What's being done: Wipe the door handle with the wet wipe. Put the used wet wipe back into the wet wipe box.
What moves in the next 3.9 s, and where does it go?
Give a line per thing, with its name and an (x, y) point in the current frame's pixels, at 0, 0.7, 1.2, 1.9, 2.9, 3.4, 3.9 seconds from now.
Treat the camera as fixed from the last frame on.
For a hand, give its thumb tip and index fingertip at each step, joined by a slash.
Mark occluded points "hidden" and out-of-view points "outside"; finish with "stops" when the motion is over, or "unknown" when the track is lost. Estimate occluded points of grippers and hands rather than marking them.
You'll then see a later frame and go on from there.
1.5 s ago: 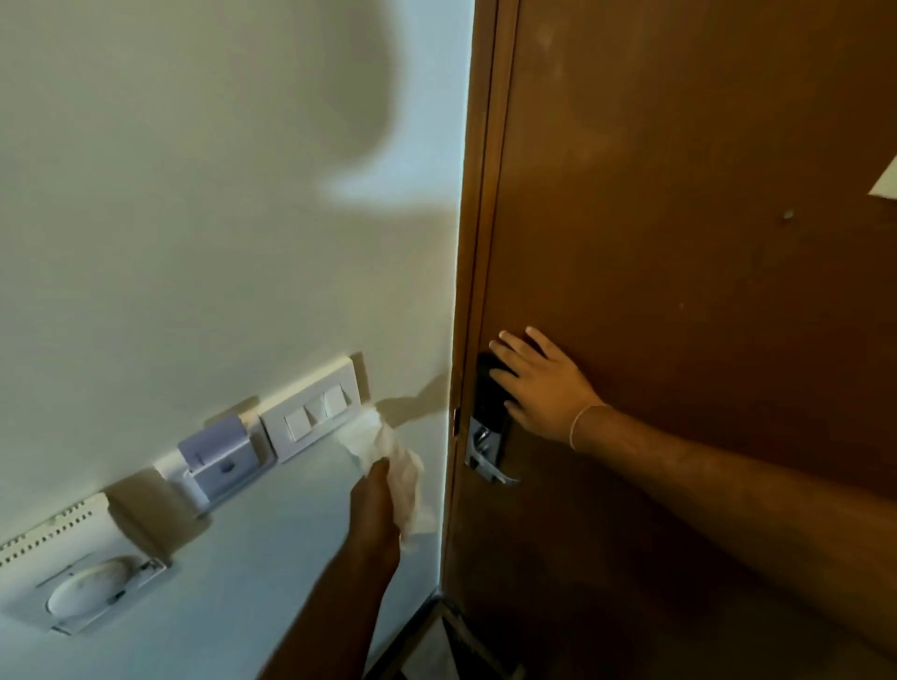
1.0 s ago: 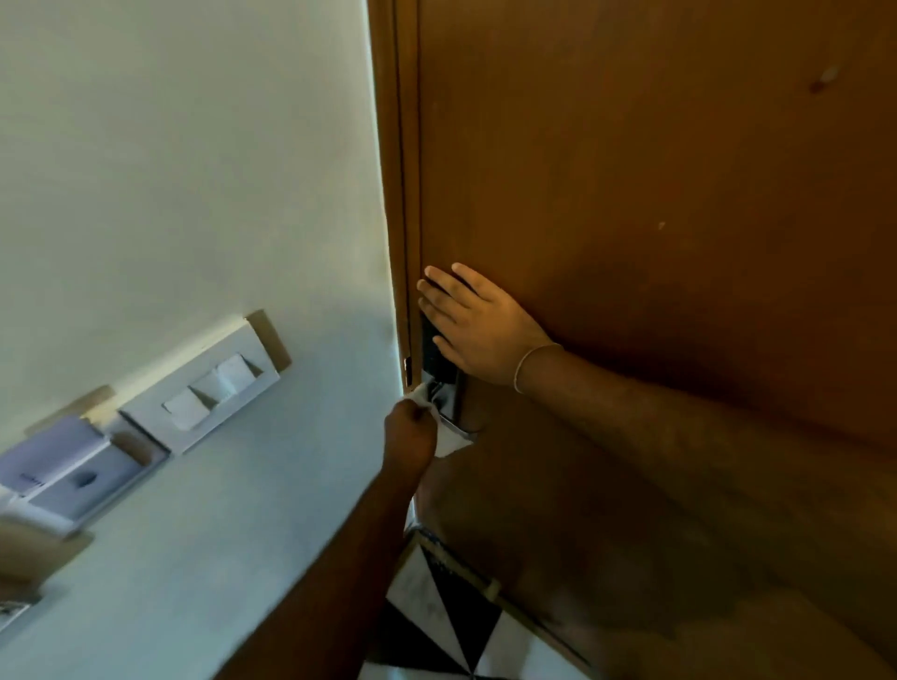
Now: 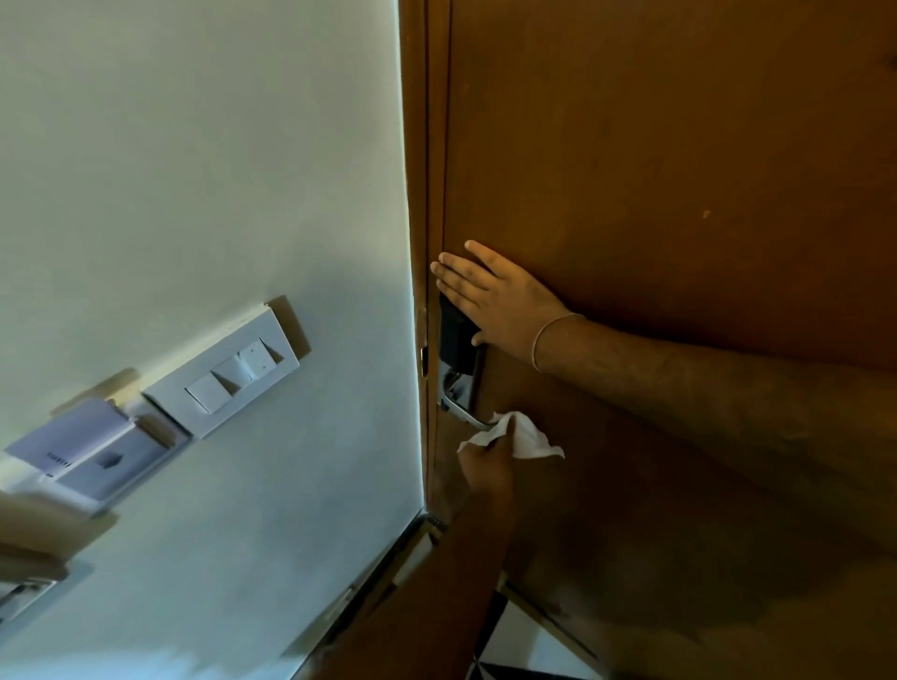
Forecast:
white wet wipe: (519, 437) (469, 435) (435, 390) (399, 356) (180, 662) outside hidden
left hand: (500, 423)/(498, 433) (460, 427)/(458, 425) (441, 362)/(451, 372) (396, 352)/(385, 343) outside outside outside
right hand: (465, 340)/(431, 271) (474, 339)/(435, 276) (475, 342)/(436, 280) (430, 311)/(420, 285) (155, 635)/(156, 669) outside outside

